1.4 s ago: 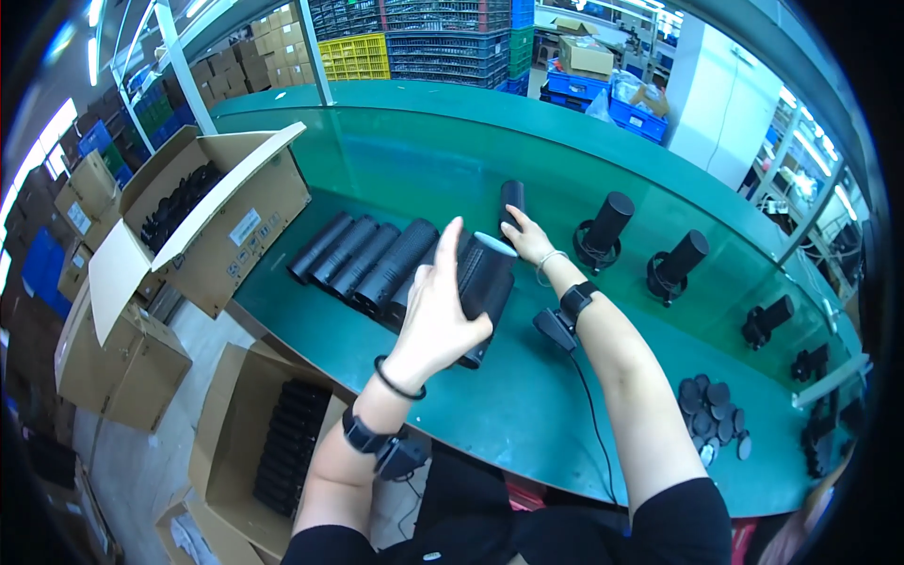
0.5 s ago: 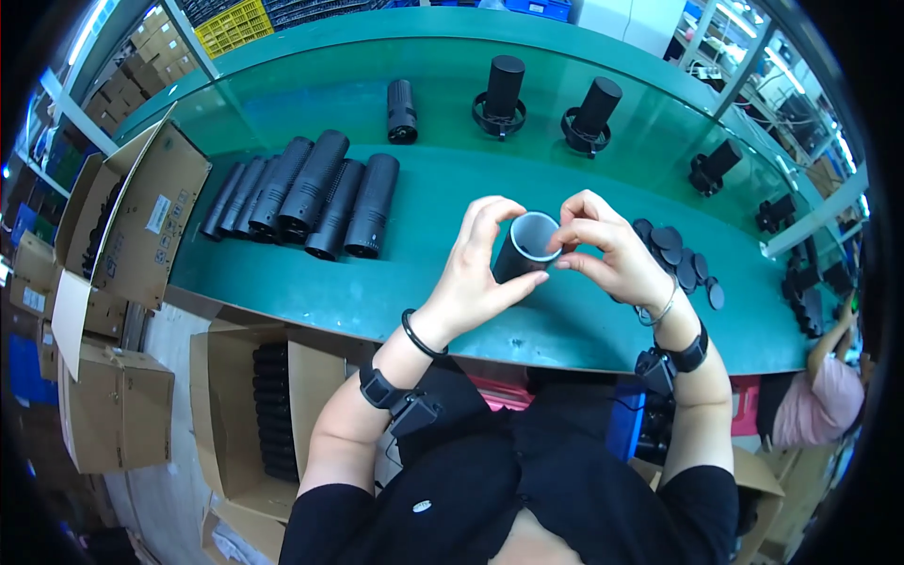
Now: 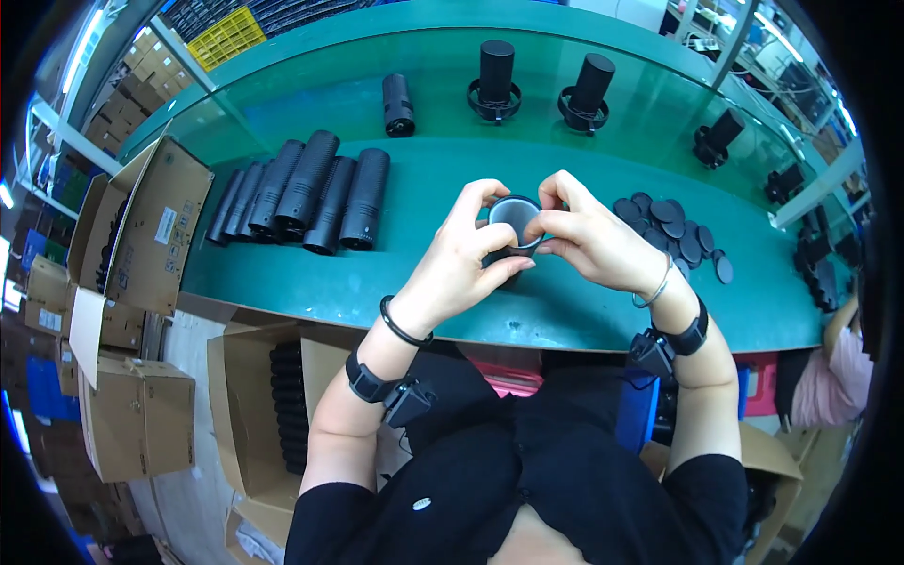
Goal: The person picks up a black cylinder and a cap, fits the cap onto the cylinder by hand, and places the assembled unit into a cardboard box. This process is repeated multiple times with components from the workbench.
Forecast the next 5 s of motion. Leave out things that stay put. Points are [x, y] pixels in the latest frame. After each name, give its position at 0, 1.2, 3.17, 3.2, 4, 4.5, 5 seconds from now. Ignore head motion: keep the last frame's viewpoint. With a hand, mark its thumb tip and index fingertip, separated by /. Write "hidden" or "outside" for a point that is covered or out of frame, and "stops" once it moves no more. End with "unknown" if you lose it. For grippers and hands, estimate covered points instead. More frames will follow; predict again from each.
black cylinder: [511, 237] [527, 238] [503, 243] [503, 243] [562, 255] [562, 229] [570, 229]
round black cap: hidden [615, 215] [547, 234] [546, 234] [566, 248] [570, 219] [579, 212]
left hand: [525, 273]/[515, 248] [551, 272]/[537, 208] [565, 268]/[543, 205] [565, 266]/[543, 205] [543, 268]/[525, 197] [547, 254]/[525, 178] [527, 254]/[501, 161]
right hand: [547, 257]/[528, 232] [648, 222]/[594, 183] [566, 265]/[546, 208] [566, 264]/[546, 208] [538, 250]/[516, 222] [526, 226]/[506, 210] [536, 189]/[512, 186]

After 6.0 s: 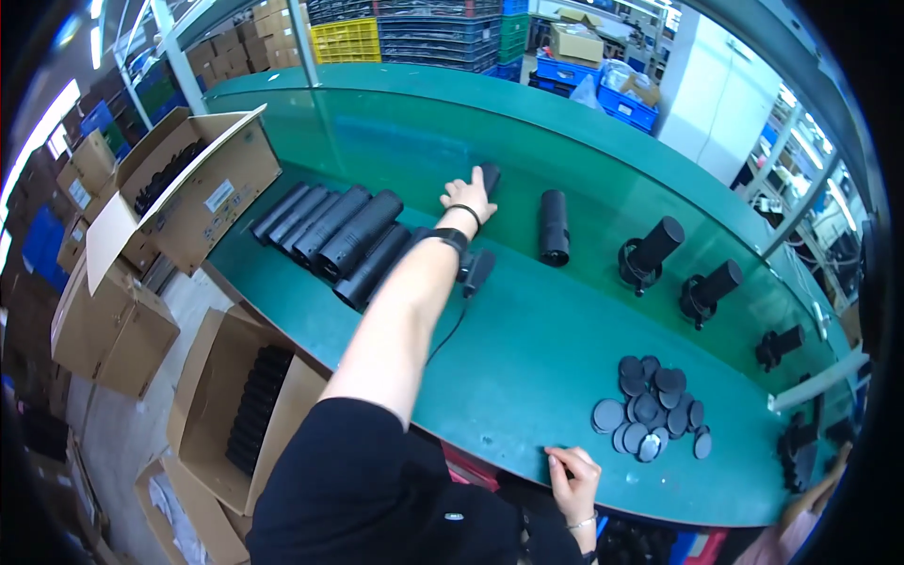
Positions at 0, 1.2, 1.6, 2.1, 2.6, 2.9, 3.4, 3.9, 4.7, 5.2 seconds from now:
black cylinder: [483, 185] [555, 238] stops
black cylinder: [404, 257] [555, 375] [542, 372] [547, 396] [523, 364] [530, 365] [517, 367] [547, 382] [545, 413] [557, 360]
round black cap: [490, 169] [562, 205] stops
round black cap: [607, 415] [607, 415] [607, 415] [607, 415] [607, 415] [597, 407] [626, 397] [657, 419] [605, 409] [646, 412]
left hand: [485, 203]/[470, 169] [546, 407]/[573, 305] [545, 403]/[556, 352] [538, 426]/[537, 410] [523, 384]/[513, 368] [538, 389]/[535, 347] [543, 392]/[547, 334] [557, 423]/[580, 366] [546, 456]/[587, 410] [569, 394]/[581, 340]
right hand: [552, 458]/[549, 452] [536, 417]/[575, 356] [517, 404]/[567, 348] [547, 434]/[557, 421] [621, 404]/[628, 383] [590, 426]/[607, 392] [634, 418]/[637, 370] [678, 441]/[671, 388] [632, 427]/[603, 376] [671, 428]/[659, 378]

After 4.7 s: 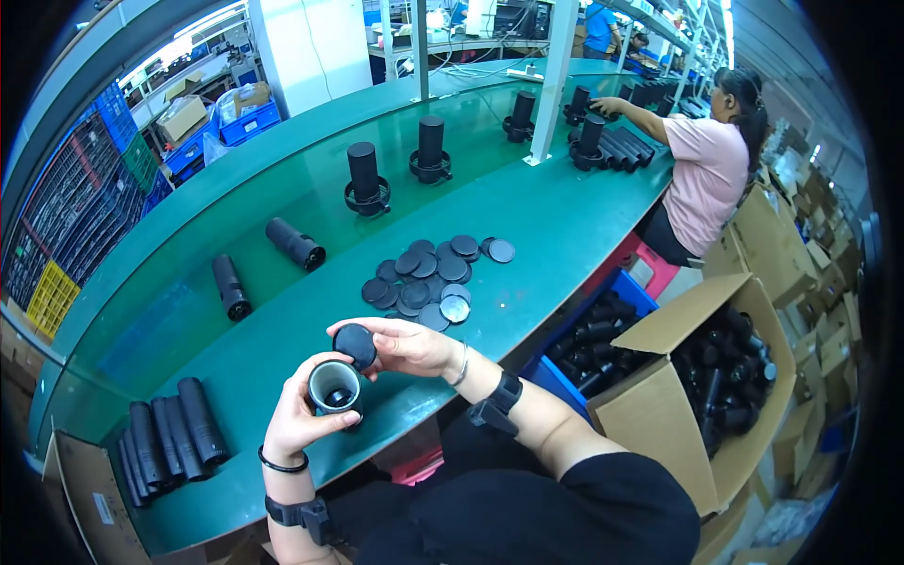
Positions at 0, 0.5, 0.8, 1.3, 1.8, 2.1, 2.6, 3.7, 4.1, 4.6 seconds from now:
black cylinder: [336, 393] [305, 356] [303, 359] [315, 368] [312, 371] [310, 363] [326, 364] [317, 365] [318, 362] [330, 361]
round black cap: [353, 346] [399, 303] [392, 304] [358, 333] [355, 332] [354, 327] [330, 358] [364, 325] [364, 325] [341, 355]
left hand: [362, 417]/[346, 360] [332, 365]/[294, 329] [333, 372]/[298, 330] [360, 373]/[323, 326] [360, 365]/[329, 324] [355, 359]/[330, 321] [352, 368]/[328, 332] [367, 356]/[331, 319] [368, 351]/[333, 318] [357, 358]/[330, 330]
right hand: [378, 333]/[333, 329] [417, 293]/[373, 278] [397, 307]/[358, 286] [360, 366]/[317, 336] [361, 358]/[313, 341] [358, 355]/[313, 337] [351, 369]/[316, 346] [371, 350]/[324, 331] [370, 345]/[324, 330] [357, 361]/[318, 336]

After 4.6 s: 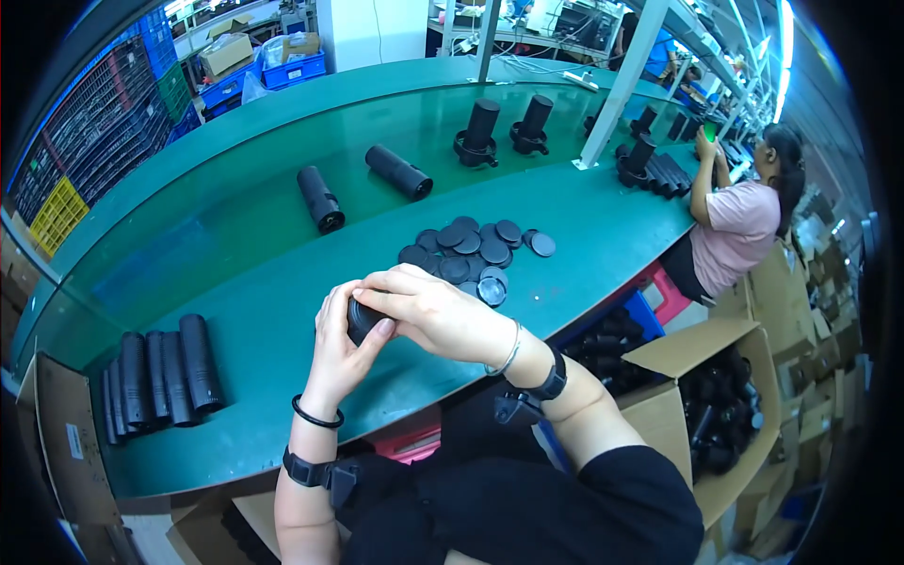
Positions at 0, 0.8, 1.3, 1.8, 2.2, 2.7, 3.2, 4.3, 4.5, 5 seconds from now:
black cylinder: [362, 321] [328, 337] [334, 329] [369, 319] [360, 297] [349, 305] [312, 292] [289, 208] stops
black cylinder: [201, 363] [201, 363] [201, 363] [201, 363] [201, 363] [201, 363] [201, 363] [200, 353] [224, 338] [260, 326]
round black cap: [369, 316] [374, 310] [367, 311] [359, 317] [350, 304] [333, 303] [292, 257] [283, 181] stops
left hand: [390, 322]/[365, 288] [412, 329]/[372, 280] [402, 318]/[374, 281] [371, 327]/[336, 269] [368, 323]/[328, 265] [343, 315]/[312, 264] [327, 316]/[294, 279] [201, 351]/[179, 310] [217, 316]/[196, 288] [243, 313]/[217, 297]
right hand: [393, 325]/[359, 291] [414, 317]/[371, 289] [404, 323]/[367, 291] [358, 312]/[337, 300] [346, 315]/[323, 299] [331, 295]/[311, 288] [356, 298]/[342, 261] [416, 366]/[403, 357] [432, 321]/[418, 292] [415, 289]/[415, 278]

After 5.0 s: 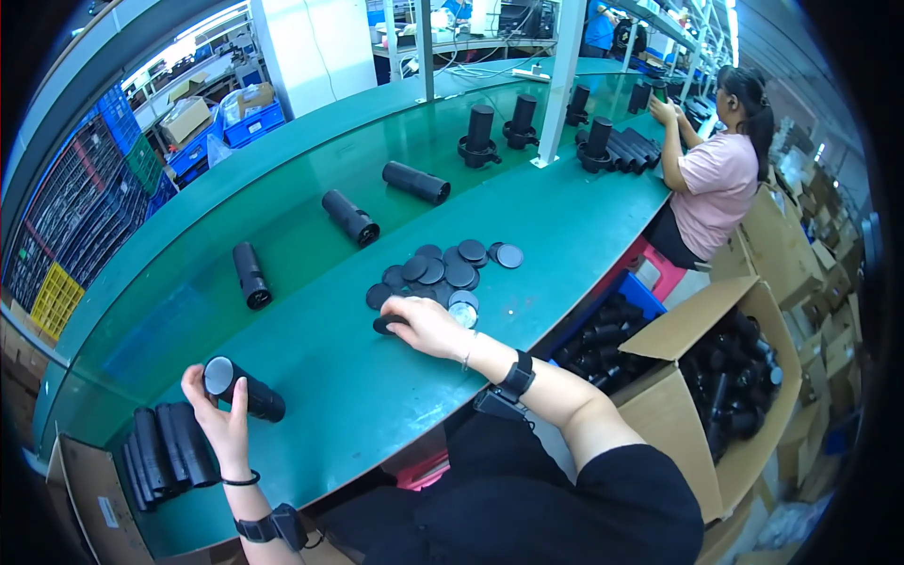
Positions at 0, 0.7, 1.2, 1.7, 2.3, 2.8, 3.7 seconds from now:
black cylinder: [244, 390] [317, 407] [331, 397] [296, 395] [283, 393] [310, 382] [305, 393]
round black cap: [388, 323] [338, 348] [360, 349] [374, 348] [390, 329] [362, 344] [334, 369]
left hand: [233, 377]/[208, 366] [351, 414]/[334, 362] [378, 412]/[354, 360] [332, 390]/[300, 355] [329, 370]/[294, 338] [364, 375]/[329, 337] [374, 377]/[342, 339]
right hand: [390, 327]/[388, 317] [378, 345]/[354, 339] [391, 331]/[349, 318] [406, 335]/[363, 313] [413, 309]/[377, 290] [388, 361]/[355, 311] [374, 372]/[329, 353]

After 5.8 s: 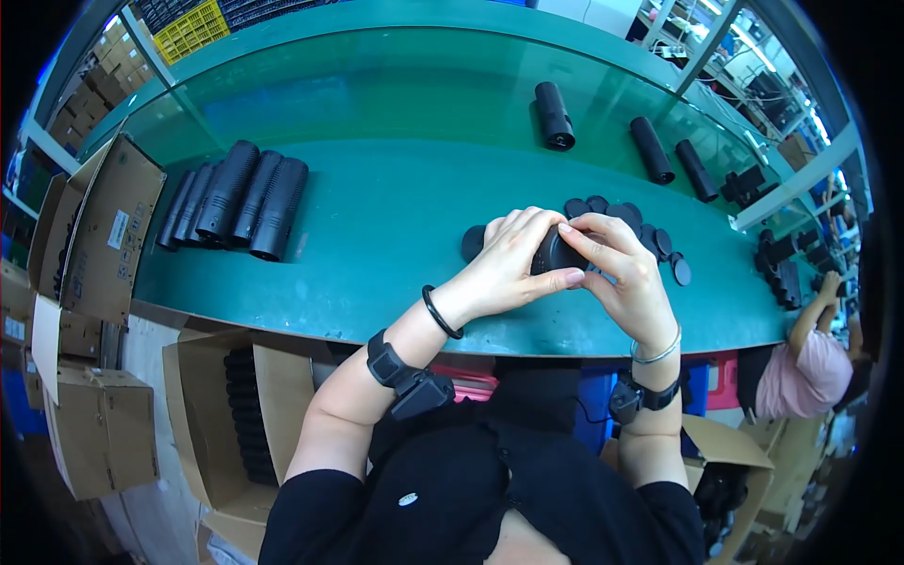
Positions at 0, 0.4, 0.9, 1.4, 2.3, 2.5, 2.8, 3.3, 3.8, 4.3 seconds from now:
black cylinder: [520, 246] [520, 247] [522, 246] [537, 248] [509, 237] [513, 234] [521, 239] [539, 251] [529, 242] [511, 241]
round black cap: hidden hidden hidden hidden [592, 203] [595, 200] [596, 198] [563, 211] [584, 218] [558, 240]
left hand: [580, 282]/[565, 223] [578, 279]/[564, 225] [569, 277]/[560, 232] [561, 283]/[548, 218] [533, 264]/[525, 211] [537, 263]/[529, 208] [540, 267]/[537, 213] [561, 290]/[565, 229] [550, 283]/[557, 220] [563, 284]/[554, 210]
right hand: [579, 277]/[565, 228] [578, 277]/[565, 229] [556, 286]/[555, 231] [559, 278]/[566, 221] [605, 193]/[605, 194] [607, 195]/[608, 185] [611, 193]/[608, 188] [578, 223]/[573, 192] [613, 234]/[573, 184] [561, 278]/[559, 220]

